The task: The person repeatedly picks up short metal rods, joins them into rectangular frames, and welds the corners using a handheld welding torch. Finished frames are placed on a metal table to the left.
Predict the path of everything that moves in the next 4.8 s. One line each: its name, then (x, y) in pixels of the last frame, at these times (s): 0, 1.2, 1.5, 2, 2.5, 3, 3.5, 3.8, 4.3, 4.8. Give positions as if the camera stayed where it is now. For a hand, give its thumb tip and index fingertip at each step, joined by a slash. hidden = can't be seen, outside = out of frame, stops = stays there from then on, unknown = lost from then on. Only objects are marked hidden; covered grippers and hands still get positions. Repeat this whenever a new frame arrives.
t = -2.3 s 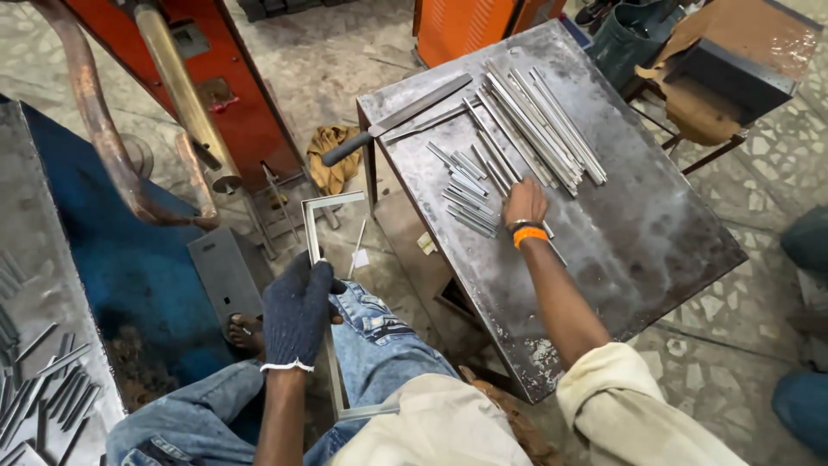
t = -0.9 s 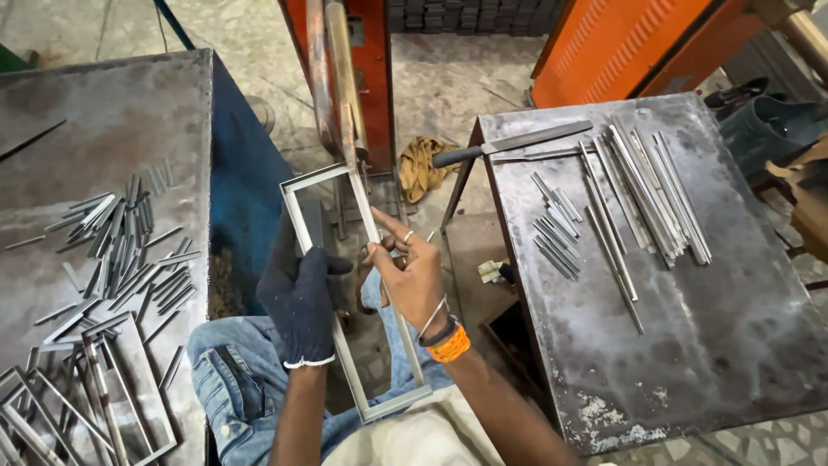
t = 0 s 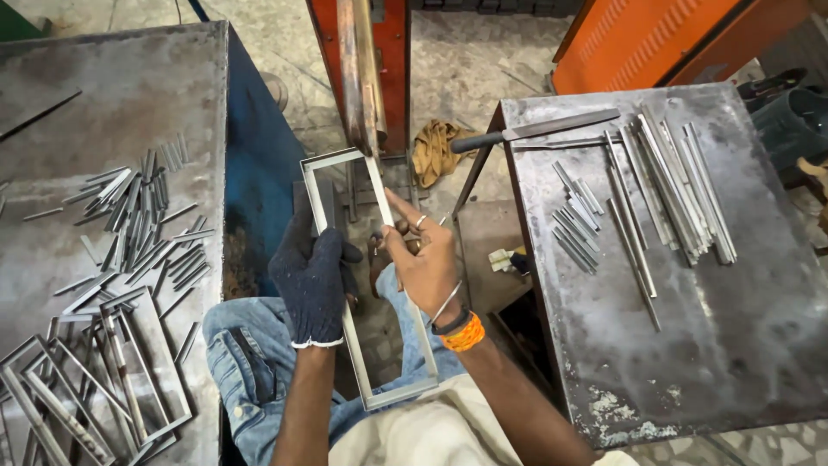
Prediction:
rectangular metal frame: (369, 278) (477, 144) (479, 146) (475, 159) (433, 215) (292, 237) (242, 207) (236, 198) (233, 170) (233, 160)
left hand: (333, 233)/(309, 189) (377, 171)/(359, 153) (376, 172)/(364, 152) (383, 179)/(377, 174) (401, 227)/(405, 222) (351, 201)/(365, 194) (253, 178)/(299, 214) (256, 165)/(294, 203) (249, 148)/(288, 186) (251, 145)/(295, 188)
right hand: (385, 229)/(385, 189) (411, 151)/(404, 138) (418, 154)/(407, 140) (423, 160)/(409, 146) (381, 188)/(372, 179) (414, 207)/(426, 173) (381, 202)/(388, 174) (384, 191)/(400, 162) (376, 172)/(379, 147) (379, 173)/(384, 153)

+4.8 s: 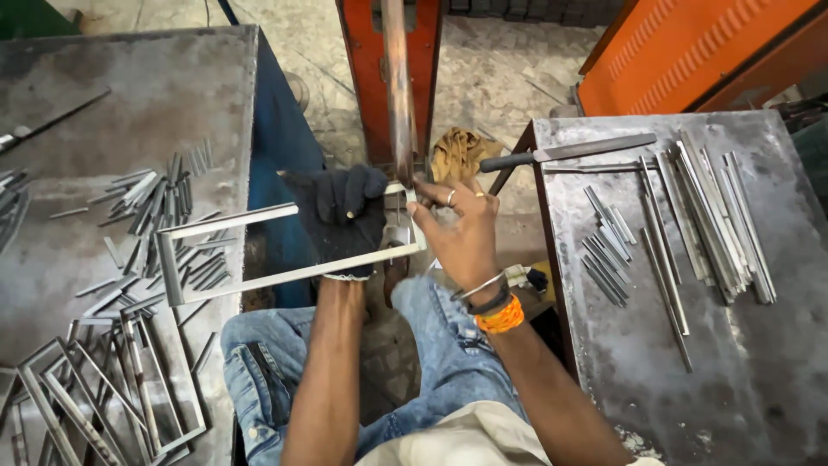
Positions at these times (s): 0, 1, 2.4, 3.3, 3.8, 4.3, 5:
rectangular metal frame: (291, 246) (66, 369) (122, 407) hidden hidden hidden hidden
metal frame of angle strips: (666, 300) (666, 300) (643, 274) (543, 262) (536, 260) (529, 303) (421, 276)
short metal strip: hidden hidden hidden hidden hidden (603, 226) (605, 186)
left hand: (282, 173)/(324, 218) (96, 399)/(74, 402) (447, 268)/(435, 247) (533, 273)/(530, 258) (517, 250)/(522, 255) (507, 247)/(510, 251) (441, 254)/(437, 245)
right hand: (412, 206)/(418, 186) (377, 290)/(381, 286) (636, 283)/(650, 275) (538, 289)/(556, 276) (552, 282)/(556, 273) (602, 235)/(609, 234) (584, 189)/(604, 182)

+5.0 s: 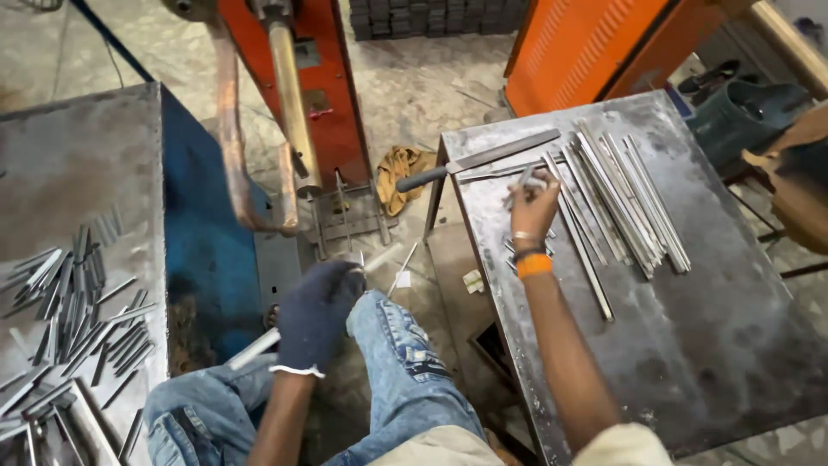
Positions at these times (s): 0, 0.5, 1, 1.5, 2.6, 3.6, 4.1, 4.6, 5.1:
metal frame of angle strips: (317, 308) (96, 321) (37, 324) (232, 324) (205, 324) (44, 293) (72, 296) (396, 312) (565, 239)
short metal strip: (528, 181) (313, 254) (305, 251) (519, 225) hidden hidden hidden hidden hidden
short metal strip: hidden hidden hidden hidden (365, 270) (291, 242) (301, 236) hidden hidden
left hand: (356, 278)/(353, 270) (240, 267)/(239, 254) (225, 263)/(221, 248) (322, 287)/(321, 276) (296, 280)/(297, 268) (218, 249)/(214, 234) (223, 250)/(223, 236) (384, 307)/(386, 295) (393, 284)/(387, 277)
right hand: (510, 187)/(526, 177) (313, 271)/(312, 231) (305, 262)/(303, 223) (509, 238)/(511, 239) (367, 284)/(371, 244) (285, 248)/(283, 211) (304, 249)/(323, 186) (411, 310)/(412, 267) (522, 228)/(533, 228)

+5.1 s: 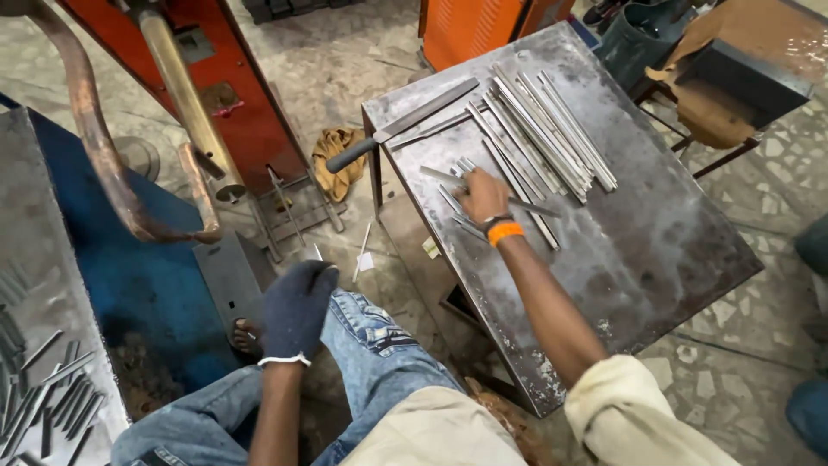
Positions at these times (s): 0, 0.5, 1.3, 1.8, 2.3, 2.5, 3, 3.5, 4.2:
metal frame of angle strips: (492, 192) (422, 224) (313, 201) (314, 200) (319, 196) (322, 199) (348, 237) (283, 286) (282, 295)
short metal strip: hidden (371, 239) (197, 253) (202, 248) (203, 248) (205, 249) hidden hidden hidden
left hand: (332, 272)/(326, 268) (369, 263)/(355, 242) (205, 260)/(170, 234) (205, 252)/(204, 239) (208, 253)/(206, 239) (208, 253)/(195, 235) (306, 298)/(336, 292) (288, 280)/(304, 269) (288, 290)/(298, 285)
right hand: (455, 191)/(465, 189) (379, 222)/(395, 220) (262, 227)/(252, 209) (259, 225)/(249, 210) (258, 222)/(253, 210) (261, 224)/(256, 211) (310, 216)/(311, 212) (387, 291)/(389, 293) (485, 177)/(489, 172)

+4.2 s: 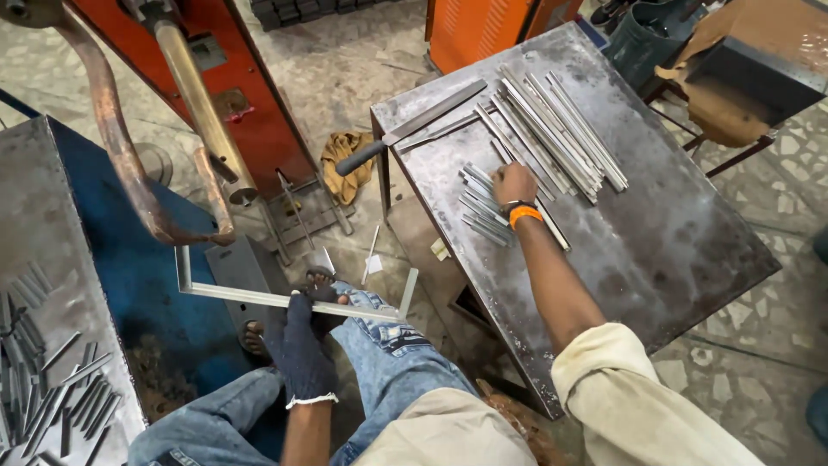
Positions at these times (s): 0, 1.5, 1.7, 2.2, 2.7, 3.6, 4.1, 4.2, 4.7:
metal frame of angle strips: (292, 300) (327, 346) (258, 383) (250, 382) (252, 381) (243, 378) (340, 248) (343, 233) (346, 231)
long metal strip: (530, 195) (364, 317) (280, 369) (247, 388) (244, 388) (240, 382) hidden hidden hidden
left hand: (299, 296)/(309, 290) (280, 359)/(243, 313) (221, 397)/(180, 359) (210, 393)/(170, 356) (214, 388)/(181, 355) (211, 389)/(179, 348) (290, 350)/(279, 327) (245, 327)/(232, 317) (232, 261)/(225, 245)
right hand: (494, 180)/(498, 176) (354, 283)/(356, 234) (283, 326)/(278, 270) (254, 335)/(244, 286) (254, 336)/(243, 286) (252, 333)/(242, 283) (289, 253)/(275, 223) (279, 236)/(262, 215) (280, 234)/(247, 223)

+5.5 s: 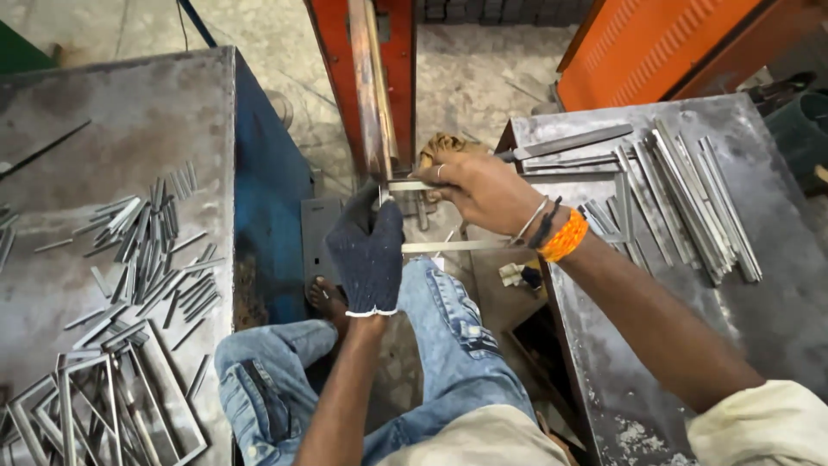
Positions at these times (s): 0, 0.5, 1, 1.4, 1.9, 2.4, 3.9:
metal frame of angle strips: (505, 214) (507, 211) (482, 241) (362, 290) (297, 296) (273, 259) (264, 242)
left hand: (391, 204)/(381, 185) (390, 204)/(382, 186) (366, 234)/(377, 213) (399, 247)/(405, 232) (262, 239)/(308, 257) (253, 192)/(297, 234) (250, 173)/(287, 214)
right hand: (433, 196)/(417, 175) (437, 198)/(418, 179) (418, 223)/(394, 202) (359, 265)/(339, 220) (405, 247)/(413, 211) (393, 216)/(395, 190) (381, 199)/(389, 176)

